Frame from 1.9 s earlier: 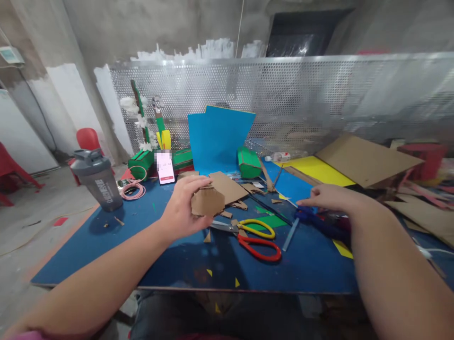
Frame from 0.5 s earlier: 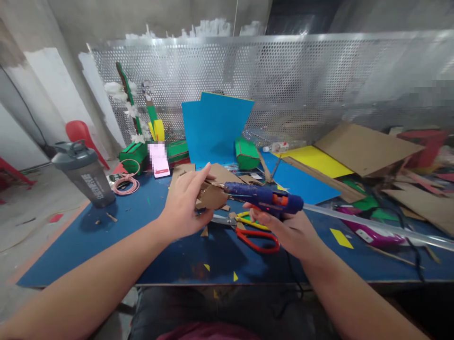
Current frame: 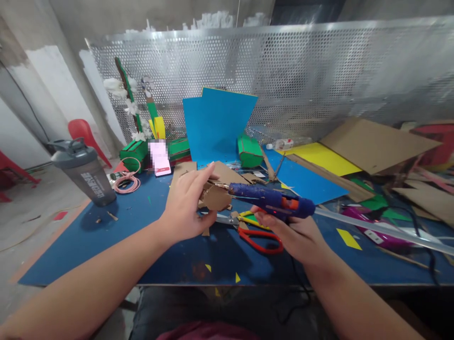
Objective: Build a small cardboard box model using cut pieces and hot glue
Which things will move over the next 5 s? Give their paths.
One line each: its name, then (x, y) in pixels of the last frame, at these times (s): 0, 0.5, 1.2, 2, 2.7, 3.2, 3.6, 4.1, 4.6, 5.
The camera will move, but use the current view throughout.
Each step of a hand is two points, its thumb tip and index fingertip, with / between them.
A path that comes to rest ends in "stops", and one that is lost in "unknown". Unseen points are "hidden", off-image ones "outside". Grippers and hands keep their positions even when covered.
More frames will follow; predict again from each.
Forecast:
brown octagonal cardboard box model: (215, 196) (216, 197) (215, 196) (217, 197) (215, 198) (214, 198) (216, 201) (218, 204) (217, 208) (212, 214)
blue hot glue gun: (275, 203) (278, 202) (284, 202) (278, 201) (287, 199) (288, 204) (287, 203) (281, 202) (289, 200) (280, 203)
left hand: (210, 205)/(220, 162) (210, 206)/(221, 162) (209, 205)/(217, 161) (211, 207)/(221, 163) (210, 210)/(217, 164) (214, 213)/(218, 166) (212, 214)/(223, 169) (212, 217)/(224, 171) (213, 224)/(226, 172) (209, 234)/(226, 167)
right hand: (258, 213)/(247, 211) (262, 212)/(257, 220) (268, 212)/(261, 218) (263, 214)/(246, 205) (275, 213)/(254, 209) (269, 216)/(258, 212) (277, 218)/(254, 217) (272, 217)/(249, 215) (282, 214)/(260, 219) (281, 217)/(261, 224)

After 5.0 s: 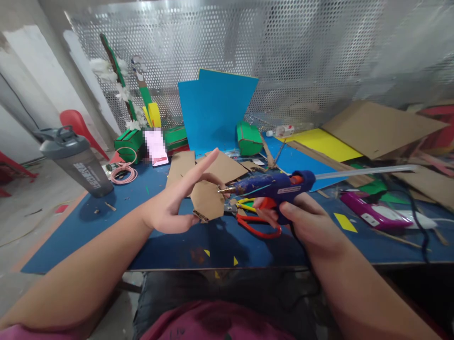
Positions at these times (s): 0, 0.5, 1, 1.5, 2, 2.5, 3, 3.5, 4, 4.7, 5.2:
brown octagonal cardboard box model: (208, 200) (206, 202) (253, 265) (247, 213) (214, 164) (213, 193) stops
blue hot glue gun: (278, 187) (275, 183) (289, 175) (305, 164) (302, 162) (311, 182) (294, 189) (287, 189) (286, 191) (290, 197) (305, 192)
left hand: (205, 221)/(223, 151) (197, 213)/(217, 157) (228, 261)/(240, 195) (213, 227)/(222, 197) (196, 175)/(215, 183) (209, 219)/(212, 211) (210, 220)/(215, 206) (209, 221)/(214, 211) (211, 221)/(215, 211) (212, 222)/(216, 213) (212, 221)/(218, 216)
right hand: (278, 201)/(258, 209) (272, 198)/(259, 208) (283, 186)/(273, 202) (298, 172)/(279, 181) (298, 166)/(278, 179) (304, 193)/(278, 200) (290, 203)/(268, 212) (285, 204)/(274, 221) (282, 206)/(264, 215) (287, 213)/(265, 218) (300, 206)/(278, 218)

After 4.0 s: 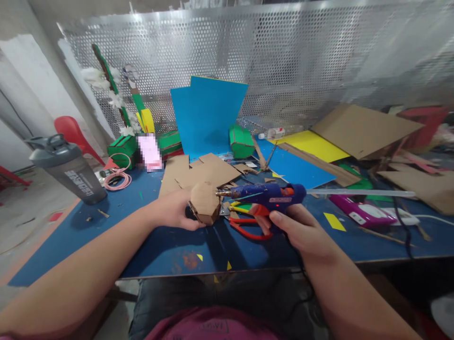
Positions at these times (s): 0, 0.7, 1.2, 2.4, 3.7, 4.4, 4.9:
brown octagonal cardboard box model: (204, 203) (204, 203) (203, 200) (195, 180) stops
blue hot glue gun: (272, 195) (276, 201) (290, 195) (267, 194) (273, 196) (274, 195) (278, 199)
left hand: (204, 226)/(207, 216) (205, 227)/(208, 218) (204, 226)/(211, 220) (181, 179)/(206, 178) (178, 178)/(202, 179) stops
right hand: (268, 210)/(254, 218) (272, 217)/(254, 222) (285, 210)/(267, 221) (249, 206)/(238, 199) (257, 204)/(254, 219) (258, 205)/(245, 209) (256, 209)/(245, 201)

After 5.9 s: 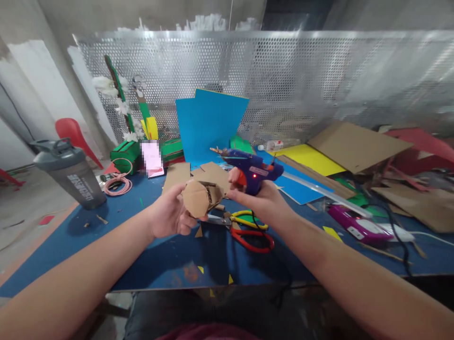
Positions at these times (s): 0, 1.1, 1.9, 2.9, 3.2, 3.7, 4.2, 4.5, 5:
brown octagonal cardboard box model: (202, 197) (214, 196) (199, 179) (204, 184) (203, 184) (203, 182) (202, 185) (203, 195) (203, 212)
blue hot glue gun: (254, 170) (248, 180) (270, 176) (268, 178) stops
left hand: (194, 181)/(207, 205) (196, 182)/(198, 205) (203, 199)/(192, 162) (207, 208)/(200, 163) (206, 208)/(199, 163) (206, 208)/(196, 165) (206, 206)/(198, 168) (208, 210)/(199, 172) (206, 207)/(203, 180)
right hand: (222, 192)/(234, 185) (220, 198)/(224, 191) (269, 184)/(250, 198) (266, 185)/(253, 196) (267, 185)/(253, 198) (267, 189)/(250, 200) stops

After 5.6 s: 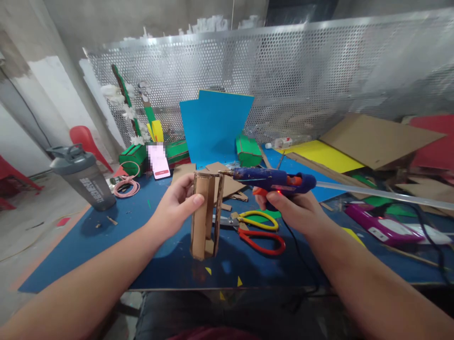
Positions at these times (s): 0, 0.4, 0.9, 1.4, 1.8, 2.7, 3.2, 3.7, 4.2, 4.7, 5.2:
brown octagonal cardboard box model: (206, 215) (208, 185) (207, 183) (209, 185) (211, 184) (212, 188) (190, 186) (196, 187) (204, 184) (212, 180) (220, 171)
blue hot glue gun: (276, 181) (293, 175) (283, 186) (282, 184) (283, 182) (280, 190) (274, 173) (266, 177) (260, 179) (262, 173) (268, 172)
left hand: (205, 199)/(210, 181) (212, 209)/(203, 168) (212, 208)/(200, 167) (213, 209)/(203, 168) (214, 211)/(205, 168) (213, 215)/(208, 173) (176, 167)/(193, 172) (178, 163)/(190, 171) (187, 171)/(190, 177) (191, 172)/(198, 181) (206, 193)/(190, 154)
right hand: (264, 191)/(257, 198) (286, 184)/(266, 193) (279, 197)/(262, 204) (280, 196)/(261, 204) (278, 192)/(264, 201) (257, 197)/(266, 196) (261, 177)/(256, 188) (255, 182)/(251, 193) (226, 195)/(245, 192) (232, 183)/(247, 188) (253, 170)/(258, 177)

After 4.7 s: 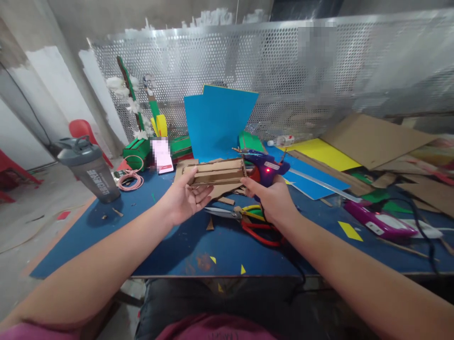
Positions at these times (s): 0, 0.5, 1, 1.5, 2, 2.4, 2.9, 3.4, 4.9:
brown octagonal cardboard box model: (216, 174) (226, 165) (221, 147) (220, 160) (232, 162) (236, 167) (235, 167) (233, 168) (229, 169)
blue hot glue gun: (266, 167) (272, 166) (286, 155) (286, 164) (295, 173) (288, 177) (290, 177) (289, 179) (315, 153)
left hand: (197, 165)/(202, 175) (211, 186)/(197, 147) (207, 178)/(189, 150) (210, 180)/(194, 167) (229, 218)/(194, 174) (233, 220)/(198, 181) (233, 220)/(197, 181) (231, 221)/(191, 180) (201, 182)/(197, 173)
right hand: (237, 176)/(250, 182) (258, 163)/(261, 171) (279, 148)/(267, 164) (268, 170)/(262, 168) (275, 178)/(260, 180) (273, 179)/(259, 183) (274, 178)/(262, 185) (271, 178)/(261, 187) (286, 163)/(282, 160)

